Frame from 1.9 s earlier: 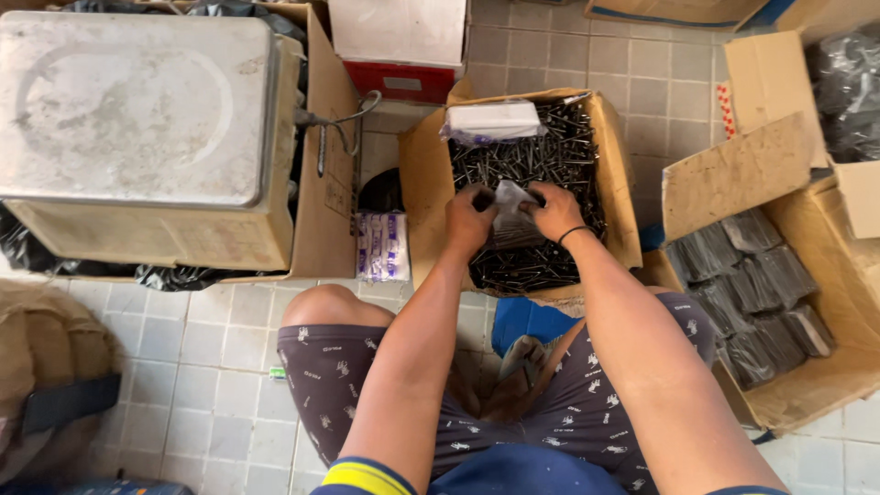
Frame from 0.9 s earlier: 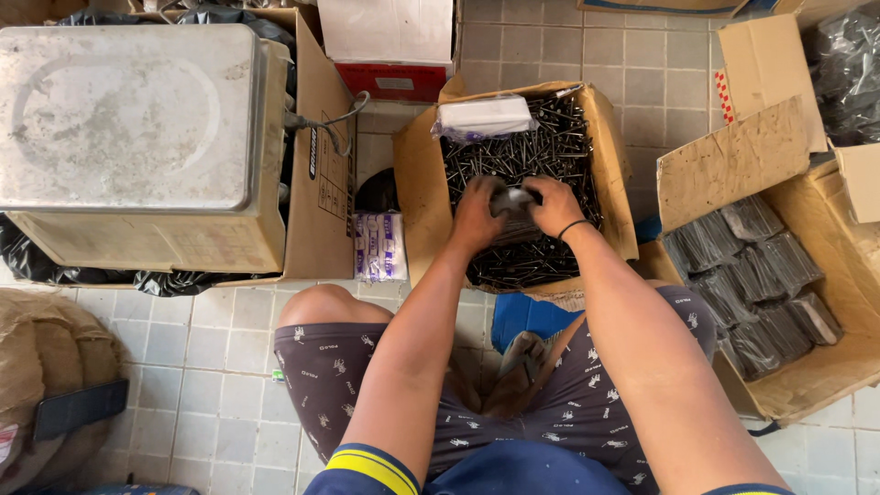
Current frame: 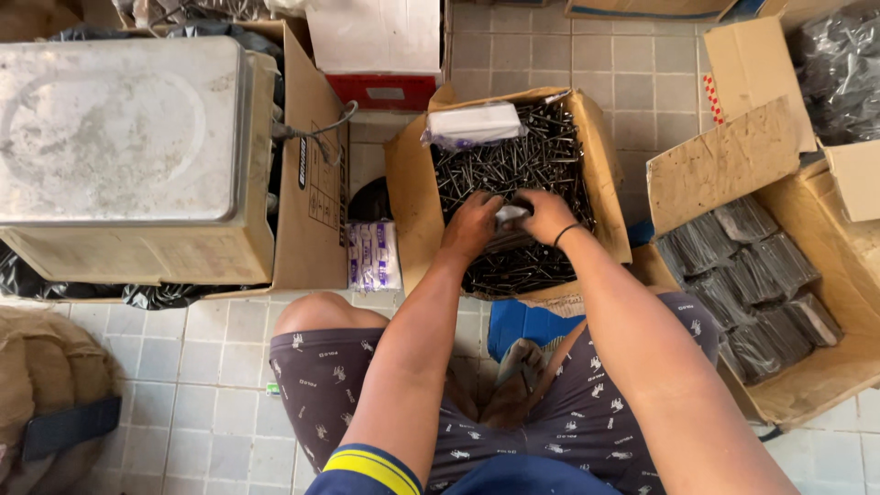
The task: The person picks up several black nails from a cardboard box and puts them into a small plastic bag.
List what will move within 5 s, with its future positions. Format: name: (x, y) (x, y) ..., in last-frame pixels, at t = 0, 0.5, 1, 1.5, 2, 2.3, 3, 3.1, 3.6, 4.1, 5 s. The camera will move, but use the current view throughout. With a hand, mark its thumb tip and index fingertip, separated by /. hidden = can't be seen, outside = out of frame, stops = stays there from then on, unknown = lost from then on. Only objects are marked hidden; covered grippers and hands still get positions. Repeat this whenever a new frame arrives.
metal stapler with orange tip: hidden hidden hidden hidden hidden hidden hidden hidden (535, 202) (531, 198) (559, 187)
left hand: (504, 207)/(511, 209) (507, 220)/(515, 204) (504, 214)/(510, 209) (520, 231)/(517, 229) (499, 224)/(507, 212) (503, 231)/(512, 218) (503, 221)/(512, 210) (506, 225)/(519, 216) (512, 234)/(514, 224) (512, 227)/(516, 217) (518, 225)/(521, 213)
right hand: (507, 222)/(503, 201) (506, 214)/(498, 197) (520, 208)/(497, 207) (510, 218)/(502, 206) (512, 225)/(501, 212) (522, 231)/(512, 217) (521, 221)/(511, 210) (519, 219)/(511, 210) (553, 194)/(561, 186) (537, 210)/(545, 184) (552, 195)/(557, 187)

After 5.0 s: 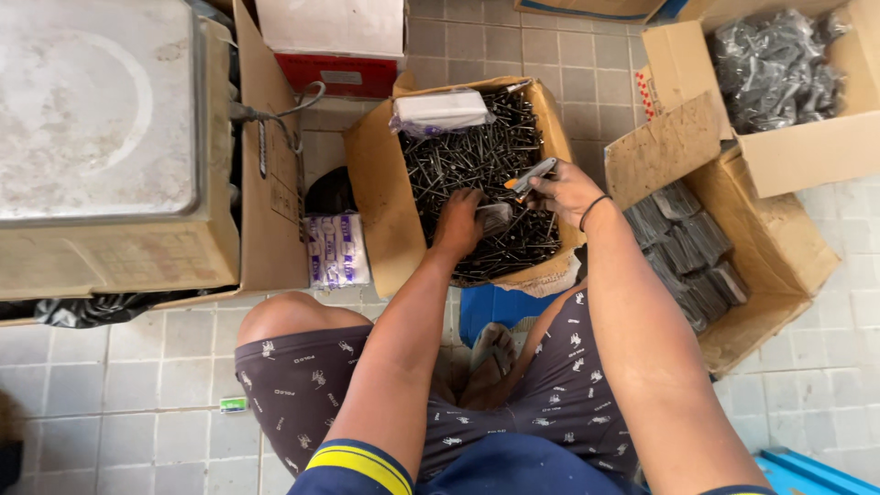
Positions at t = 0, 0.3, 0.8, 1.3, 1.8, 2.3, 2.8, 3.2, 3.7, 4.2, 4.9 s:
small plastic bag filled with nails: (494, 216) (496, 218) (494, 222) (492, 222) (492, 222) (493, 223) (495, 224) (493, 226) (492, 222) (488, 229) (484, 232)
metal stapler with orange tip: (532, 176) (530, 178) (512, 200) (506, 193) (512, 198) (507, 204) (504, 199) (500, 194) (522, 173) (497, 200) (488, 200)
left hand: (491, 214)/(493, 202) (497, 215)/(500, 205) (496, 217)/(500, 207) (496, 217)/(500, 207) (493, 216)/(496, 204) (496, 219)/(500, 209) (497, 215)/(501, 206) (497, 216)/(503, 208) (486, 217)/(493, 203) (470, 219)/(474, 206) (471, 219)/(476, 200)
right hand: (524, 184)/(528, 177) (520, 187)/(530, 170) (523, 205)/(498, 193) (490, 212)/(484, 187) (497, 212)/(498, 192) (498, 215)/(500, 203) (491, 218)/(500, 201) (491, 207)/(499, 199) (500, 180)/(505, 168) (480, 215)/(486, 208) (482, 209)/(480, 197)

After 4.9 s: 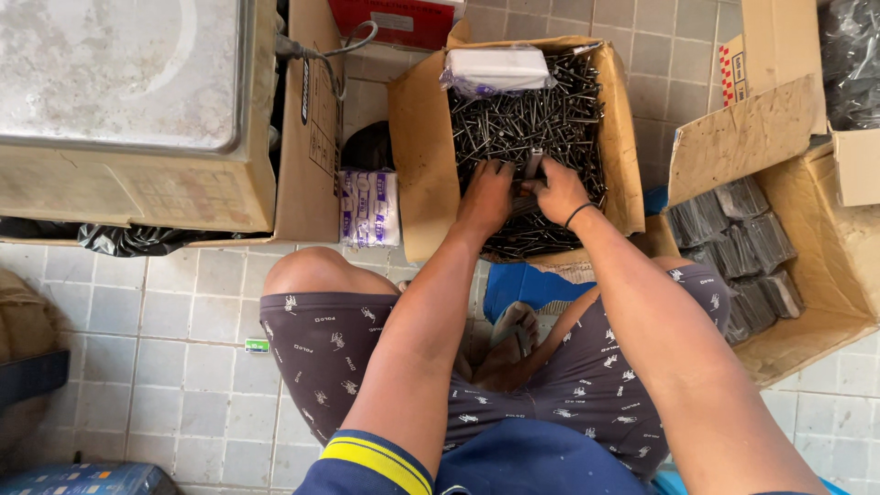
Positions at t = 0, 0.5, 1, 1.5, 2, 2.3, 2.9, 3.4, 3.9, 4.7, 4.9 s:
small plastic bag filled with nails: (523, 202) (522, 201) (519, 199) (519, 205) (520, 204) (519, 204) (512, 203) (516, 204) (528, 194) (532, 137) (591, 124)
metal stapler with orange tip: (532, 168) (527, 170) (524, 169) (521, 171) (524, 167) (524, 170) (518, 170) (521, 171) (575, 124) hidden hidden
left hand: (511, 187)/(518, 167) (527, 195)/(531, 166) (508, 193)/(510, 171) (499, 194)/(502, 185) (506, 190)/(505, 179) (506, 187)/(505, 178) (504, 189)/(502, 175) (507, 199)/(517, 166) (525, 214)/(517, 174) (555, 167)/(528, 142) (586, 161)/(587, 129)
right hand: (524, 178)/(523, 164) (523, 179)/(524, 158) (511, 180)/(513, 170) (515, 182)/(516, 175) (514, 179)/(516, 171) (514, 180)/(518, 174) (515, 180)/(513, 173) (519, 180)/(518, 175) (555, 118)/(569, 125) (572, 108)/(573, 125) (566, 130)/(573, 132)

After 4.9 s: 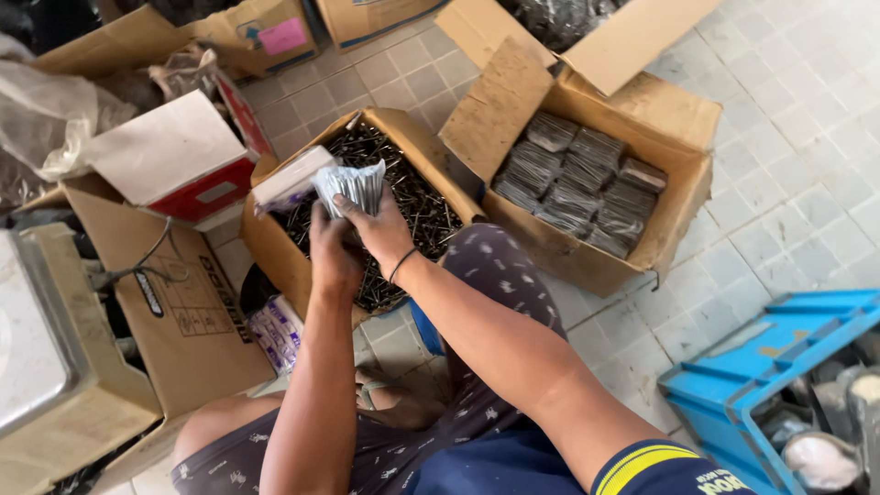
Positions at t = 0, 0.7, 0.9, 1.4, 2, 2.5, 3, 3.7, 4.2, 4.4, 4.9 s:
small plastic bag filled with nails: (351, 188) (506, 218) (516, 212) (532, 202) (537, 228) (589, 168) (583, 175) (579, 174) (526, 194) stops
left hand: (353, 218)/(346, 195) (443, 189)/(447, 179) (465, 188)/(465, 172) (483, 187)/(489, 168) (509, 221)/(517, 210) (508, 212)/(509, 205) (510, 224)/(512, 212) (521, 221)/(522, 212) (427, 180)/(429, 167) (278, 201)/(277, 190) (227, 229)/(227, 225)
right hand: (337, 203)/(359, 195) (470, 223)/(464, 213) (558, 199)/(539, 189) (561, 193)/(568, 210) (530, 229)/(534, 231) (588, 160)/(604, 175) (584, 190)/(593, 185) (573, 184)/(597, 171) (475, 187)/(486, 167) (380, 195)/(378, 174) (305, 180)/(299, 170)

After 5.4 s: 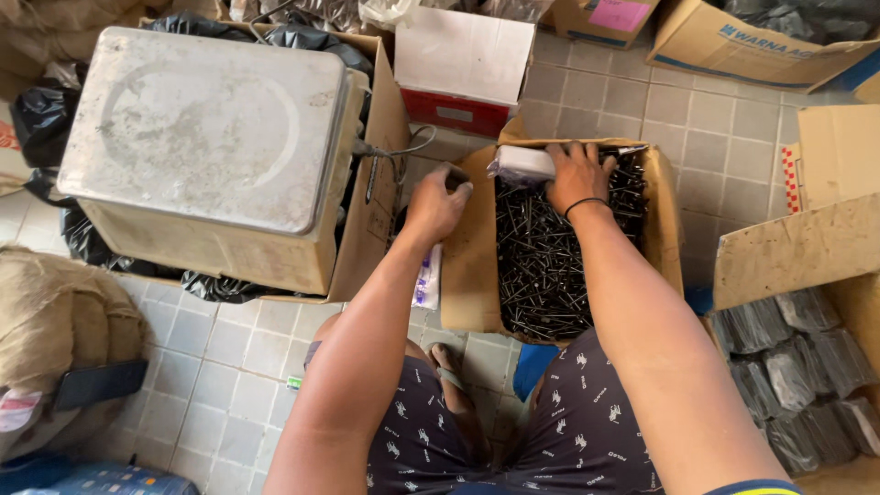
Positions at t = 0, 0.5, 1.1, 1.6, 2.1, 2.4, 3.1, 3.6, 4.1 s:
white and purple pack of plastic bags: (527, 165) (539, 161) (452, 224) (365, 263) (416, 251) (426, 252) (447, 256) (447, 267) (477, 264)
small empty clear plastic bag: hidden hidden hidden hidden hidden hidden hidden (481, 258) (524, 222)
left hand: (474, 185)/(468, 179) (471, 176)/(468, 173) (468, 226)/(478, 191) (383, 275)/(345, 215) (432, 258)/(411, 233) (449, 259)/(435, 247) (466, 273)/(453, 255) (488, 284)/(450, 262) (527, 318)/(497, 280)
right hand: (543, 183)/(546, 143) (527, 176)/(552, 168) (476, 249)/(497, 190) (419, 284)/(403, 254) (467, 259)/(457, 228) (473, 285)/(477, 255) (476, 275)/(496, 267) (501, 264)/(500, 260) (540, 232)/(528, 226)

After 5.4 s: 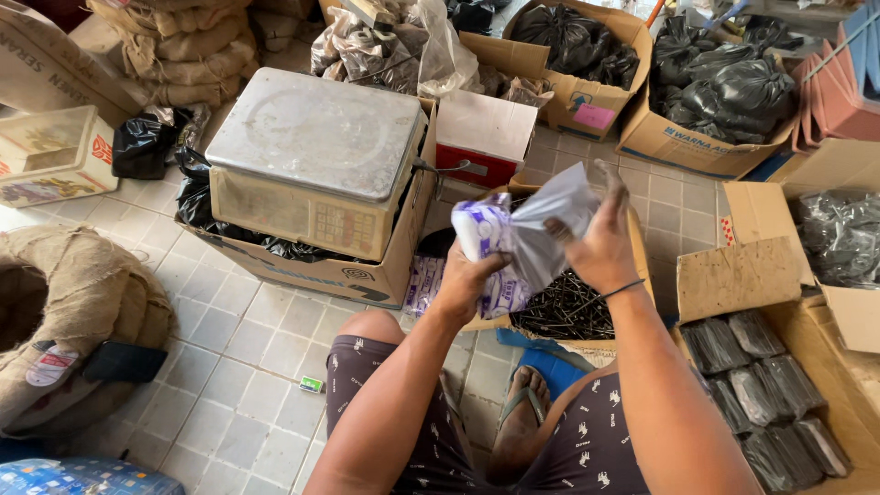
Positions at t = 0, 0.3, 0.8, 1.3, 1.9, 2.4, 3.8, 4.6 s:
white and purple pack of plastic bags: (491, 253) (495, 253) (466, 260) (508, 270) (592, 200) (608, 216) stops
small empty clear plastic bag: (553, 216) (531, 255) (538, 217) (577, 184) (646, 207) (561, 227) (540, 239) (530, 250)
left hand: (523, 266)/(502, 246) (522, 254)/(508, 239) (489, 251)/(476, 244) (518, 246)/(499, 257) (617, 207)/(610, 213) (569, 241)/(532, 180) (531, 244)/(527, 265) (533, 262)/(536, 262)
right hand: (539, 225)/(597, 172) (507, 247)/(514, 233) (582, 190)/(582, 194) (610, 195)/(651, 177) (677, 222)/(703, 210) (579, 258)/(585, 232) (547, 261)/(551, 259) (527, 268)/(535, 273)

